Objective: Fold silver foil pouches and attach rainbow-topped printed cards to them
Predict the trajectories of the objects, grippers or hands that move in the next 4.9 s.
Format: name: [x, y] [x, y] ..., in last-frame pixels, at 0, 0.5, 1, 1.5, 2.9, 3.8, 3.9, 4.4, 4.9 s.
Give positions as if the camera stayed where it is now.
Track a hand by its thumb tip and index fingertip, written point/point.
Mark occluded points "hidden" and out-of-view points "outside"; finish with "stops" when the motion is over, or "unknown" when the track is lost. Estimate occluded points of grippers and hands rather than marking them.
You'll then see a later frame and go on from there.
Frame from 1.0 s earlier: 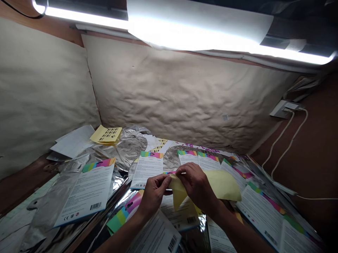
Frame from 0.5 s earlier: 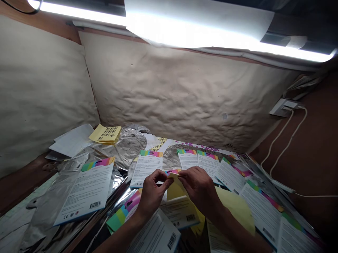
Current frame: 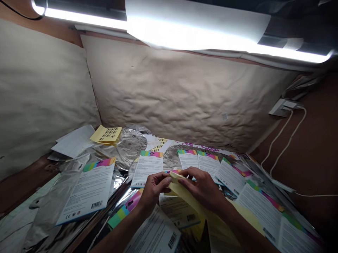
yellow sticker backing sheet: [211, 214] [216, 197] [213, 189] [207, 195] [200, 186] [199, 194] [197, 194] [192, 183] [191, 184]
left hand: [173, 177]/[175, 181] [173, 177]/[171, 179] [173, 179]/[175, 178] [175, 182]/[173, 187] [177, 184]/[172, 189] [179, 185]/[179, 185] [179, 185]/[178, 186] [175, 183]/[173, 180] [174, 179]/[174, 180]
right hand: [181, 179]/[178, 177] [178, 176]/[172, 176] [177, 179]/[172, 178] [196, 152]/[196, 155] [189, 155]/[188, 155] [186, 186]/[178, 176] [185, 185]/[178, 172] [185, 184]/[179, 178] [191, 176]/[182, 173]

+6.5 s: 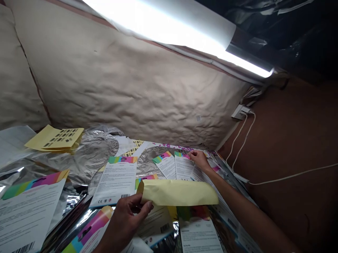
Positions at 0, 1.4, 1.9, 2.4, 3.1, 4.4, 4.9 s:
yellow sticker backing sheet: [178, 193] [179, 192] [165, 194] [165, 193] [163, 190] [155, 181] [155, 180]
left hand: [154, 201]/[152, 211] [152, 198]/[151, 205] [147, 190]/[145, 188] [148, 195]/[149, 194] [148, 194]/[150, 195] [146, 197]/[145, 195] [148, 197]/[147, 196]
right hand: [187, 151]/[189, 155] [182, 161]/[184, 162] [171, 209]/[160, 185] [168, 188]/[157, 186] [149, 200]/[146, 196] [204, 219]/[199, 218] [201, 222]/[196, 221]

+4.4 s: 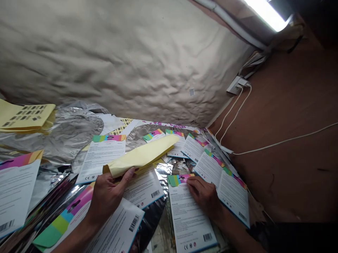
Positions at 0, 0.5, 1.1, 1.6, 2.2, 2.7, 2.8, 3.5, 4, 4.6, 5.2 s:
left hand: [134, 171]/[134, 169] [136, 171]/[136, 171] [137, 172]/[136, 172] [139, 172]/[139, 171] [142, 177]/[141, 166] [133, 168]/[136, 161] [132, 166]/[133, 161] [135, 169]/[134, 165] [137, 169]/[137, 167] [139, 174]/[138, 166] [131, 168]/[125, 167]
right hand: [190, 184]/[187, 184] [188, 187]/[183, 186] [186, 194]/[181, 185] [188, 192]/[187, 187] [164, 159]/[155, 153] [163, 161]/[154, 153] [160, 163]/[151, 158] [144, 175]/[137, 171] [143, 177]/[136, 171] [146, 171]/[141, 172] [195, 138]/[195, 141]

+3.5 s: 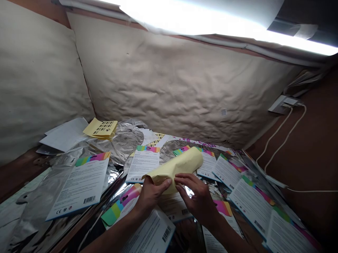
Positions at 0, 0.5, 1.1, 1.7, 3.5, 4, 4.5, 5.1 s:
yellow sticker backing sheet: [175, 169] [175, 168] [175, 169] [173, 167] hidden hidden hidden [187, 173]
rainbow-topped printed card: [227, 171] [227, 171] [227, 171] [225, 171] [221, 177] stops
left hand: [171, 179]/[169, 175] [173, 180]/[171, 178] [174, 184]/[171, 178] [166, 178]/[160, 176] unknown
right hand: [179, 186]/[174, 181] [178, 188]/[173, 181] [180, 184]/[176, 183] [229, 160]/[229, 163] [260, 189]/[256, 190] [257, 190]/[253, 190] [251, 191]/[247, 185] [202, 173]/[197, 170]

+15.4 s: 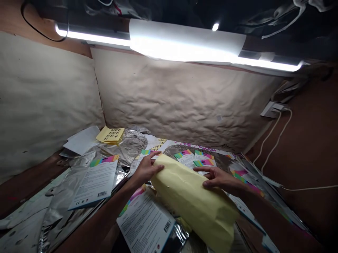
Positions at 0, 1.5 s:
yellow sticker backing sheet: [193, 200] [149, 182]
left hand: [165, 166]/[161, 152] [146, 160]/[148, 163]
right hand: [203, 185]/[192, 170] [150, 162]/[145, 161]

